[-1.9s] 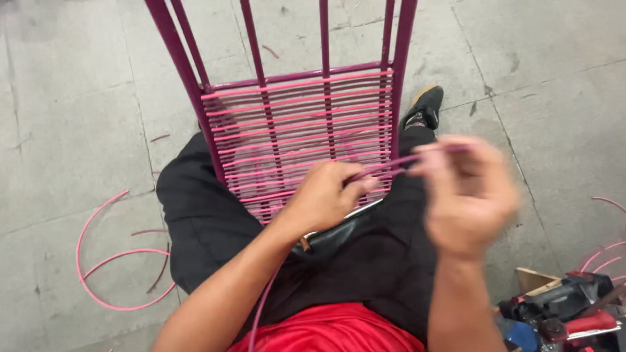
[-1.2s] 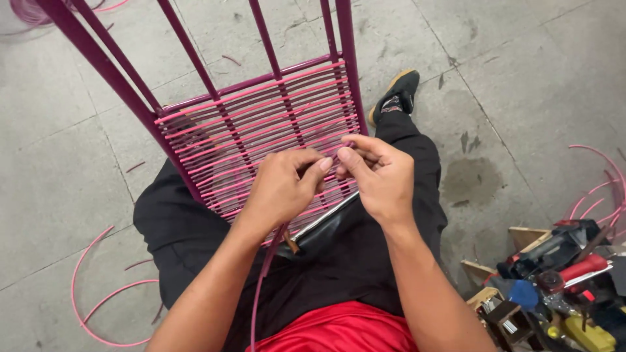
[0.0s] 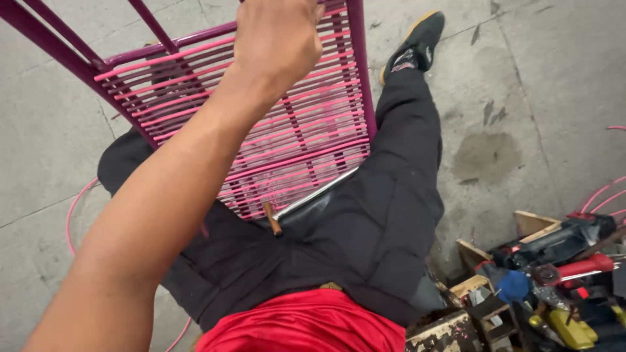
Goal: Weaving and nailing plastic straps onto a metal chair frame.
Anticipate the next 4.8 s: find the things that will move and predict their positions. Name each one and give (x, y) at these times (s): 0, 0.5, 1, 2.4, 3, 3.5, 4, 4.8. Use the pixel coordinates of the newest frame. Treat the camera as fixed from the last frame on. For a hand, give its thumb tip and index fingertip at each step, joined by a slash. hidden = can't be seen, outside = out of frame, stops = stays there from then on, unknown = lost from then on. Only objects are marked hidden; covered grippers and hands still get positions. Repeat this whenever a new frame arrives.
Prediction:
purple metal chair frame with pink woven straps: (249, 98) (245, 92) (238, 92) (238, 95) (242, 97) (245, 91) (249, 82) (248, 92)
yellow pneumatic nail gun with orange hose: hidden (547, 296) (369, 94) (368, 78) (368, 77) (362, 74) (369, 96) (315, 93)
pair of purple plastic straps: (284, 29) (286, 23) (286, 16) (284, 17) (286, 23) (289, 19) (288, 2) (253, 26)
left hand: (323, 11)/(318, 6) (315, 13)/(308, 17) (303, 22)/(304, 22) (300, 31)/(301, 24) (304, 32)/(305, 24) (309, 26)/(309, 21) (276, 19)/(273, 23) (243, 30)/(233, 35)
right hand: (600, 320)/(596, 311) (573, 298)/(564, 275) (341, 122)/(349, 103) (339, 112)/(348, 92) (340, 113)/(350, 92) (334, 110)/(347, 96) (331, 130)/(334, 124) (290, 128)/(295, 110)

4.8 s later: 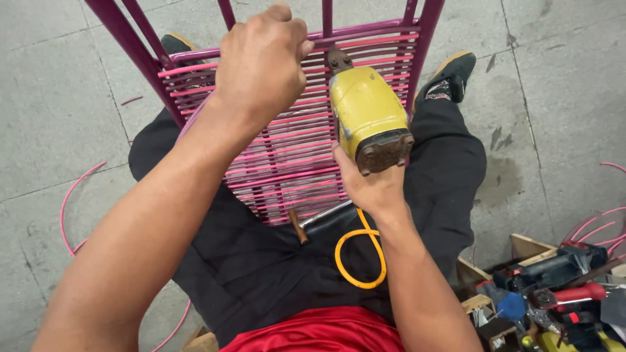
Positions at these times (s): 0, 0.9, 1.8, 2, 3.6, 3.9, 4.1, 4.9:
yellow pneumatic nail gun with orange hose: (368, 115) (364, 110) (322, 143) (315, 132) (283, 112) (290, 140) (270, 136) (251, 122)
pair of purple plastic straps: (318, 41) (321, 41) (267, 51) (260, 48) hidden (265, 45) (260, 45) (269, 48)
left hand: (307, 44)/(295, 46) (307, 46)/(296, 50) (221, 59)/(219, 63) (219, 58)/(213, 62) unknown
right hand: (336, 147)/(345, 129) (331, 142)/(341, 123) (286, 169)/(293, 180) (276, 162)/(284, 173) (256, 154)/(267, 131) (262, 176)/(270, 155) (242, 173)/(250, 150) (217, 159)/(224, 138)

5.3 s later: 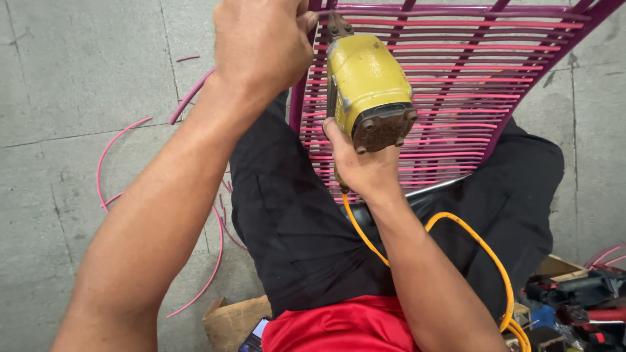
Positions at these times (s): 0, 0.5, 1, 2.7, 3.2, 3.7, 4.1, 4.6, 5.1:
purple metal chair frame with pink woven straps: (425, 78) (420, 74) (426, 68) hidden (403, 128) (416, 110) (407, 112) (429, 80) (424, 78)
yellow pneumatic nail gun with orange hose: (370, 90) (371, 87) (360, 75) (445, 202) stops
pair of purple plastic straps: (430, 13) (424, 8) hidden hidden hidden (414, 52) (413, 50) (441, 24) (435, 22)
small knife with wooden handle: hidden hidden hidden outside (513, 332) (440, 239) (358, 133) (326, 57) (323, 53)
right hand: (329, 122)/(342, 101) (328, 120)/(334, 116) (320, 117)/(335, 92) outside unknown

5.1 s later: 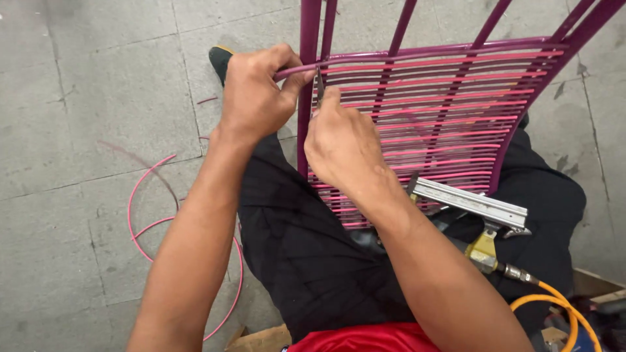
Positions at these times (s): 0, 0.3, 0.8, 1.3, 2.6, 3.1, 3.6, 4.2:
purple metal chair frame with pink woven straps: (421, 108) (417, 103) (412, 109) (414, 115) (423, 127) (420, 114) (403, 124) (416, 123)
pair of purple plastic straps: (425, 55) (424, 55) (417, 60) (411, 69) (430, 66) stops
small knife with wooden handle: (319, 93) (316, 92) (318, 91) (319, 91) hidden (338, 183) (349, 206) (365, 199)
short purple strap offcut: hidden hidden (297, 67) (296, 72) (281, 69) (306, 70) (295, 67) (316, 59)
left hand: (311, 70)/(296, 70) (310, 70)/(292, 71) (307, 74)/(289, 76) (310, 81)/(301, 73) (301, 86)/(292, 81) (322, 74)/(307, 58) (312, 73)/(295, 56) (331, 62)/(307, 44)
right hand: (317, 117)/(333, 106) (315, 117)/(330, 108) (320, 124)/(332, 108) (322, 121)/(325, 112) (305, 132)/(299, 125) (343, 203)/(346, 182) (348, 198)/(351, 190) (365, 184)/(365, 177)

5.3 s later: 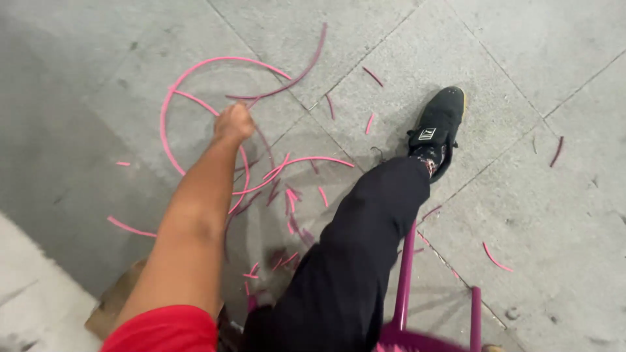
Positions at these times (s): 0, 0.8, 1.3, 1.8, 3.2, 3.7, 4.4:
long purple strap offcut: (293, 82) (252, 69) outside outside outside outside outside
short purple strap offcut: (245, 104) (270, 171) outside outside outside outside outside
left hand: (250, 109)/(248, 101) (259, 130)/(261, 117) outside outside outside outside outside

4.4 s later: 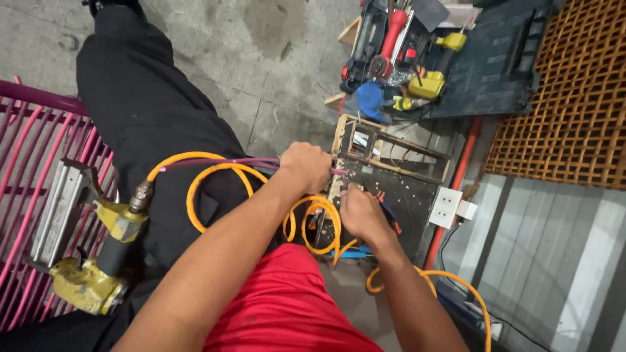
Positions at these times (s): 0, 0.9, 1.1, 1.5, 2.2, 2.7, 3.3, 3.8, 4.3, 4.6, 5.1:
long purple strap offcut: (259, 161) (247, 187) (248, 187) (253, 194) (130, 242) (32, 307) outside outside outside outside outside
short purple strap offcut: (269, 166) (276, 159) (275, 161) (270, 166) (252, 126) (157, 143) outside outside outside outside outside
left hand: (319, 174)/(319, 170) (322, 176)/(323, 169) (323, 179)/(323, 171) (318, 182)/(319, 178) (273, 142)/(284, 147) (193, 154)/(214, 155) outside outside outside outside outside
right hand: (345, 192)/(350, 195) (340, 192)/(348, 194) (336, 194)/(345, 200) (322, 203)/(329, 198) (329, 216)/(340, 222) (334, 213)/(348, 208) (195, 149)/(181, 128) outside outside outside outside

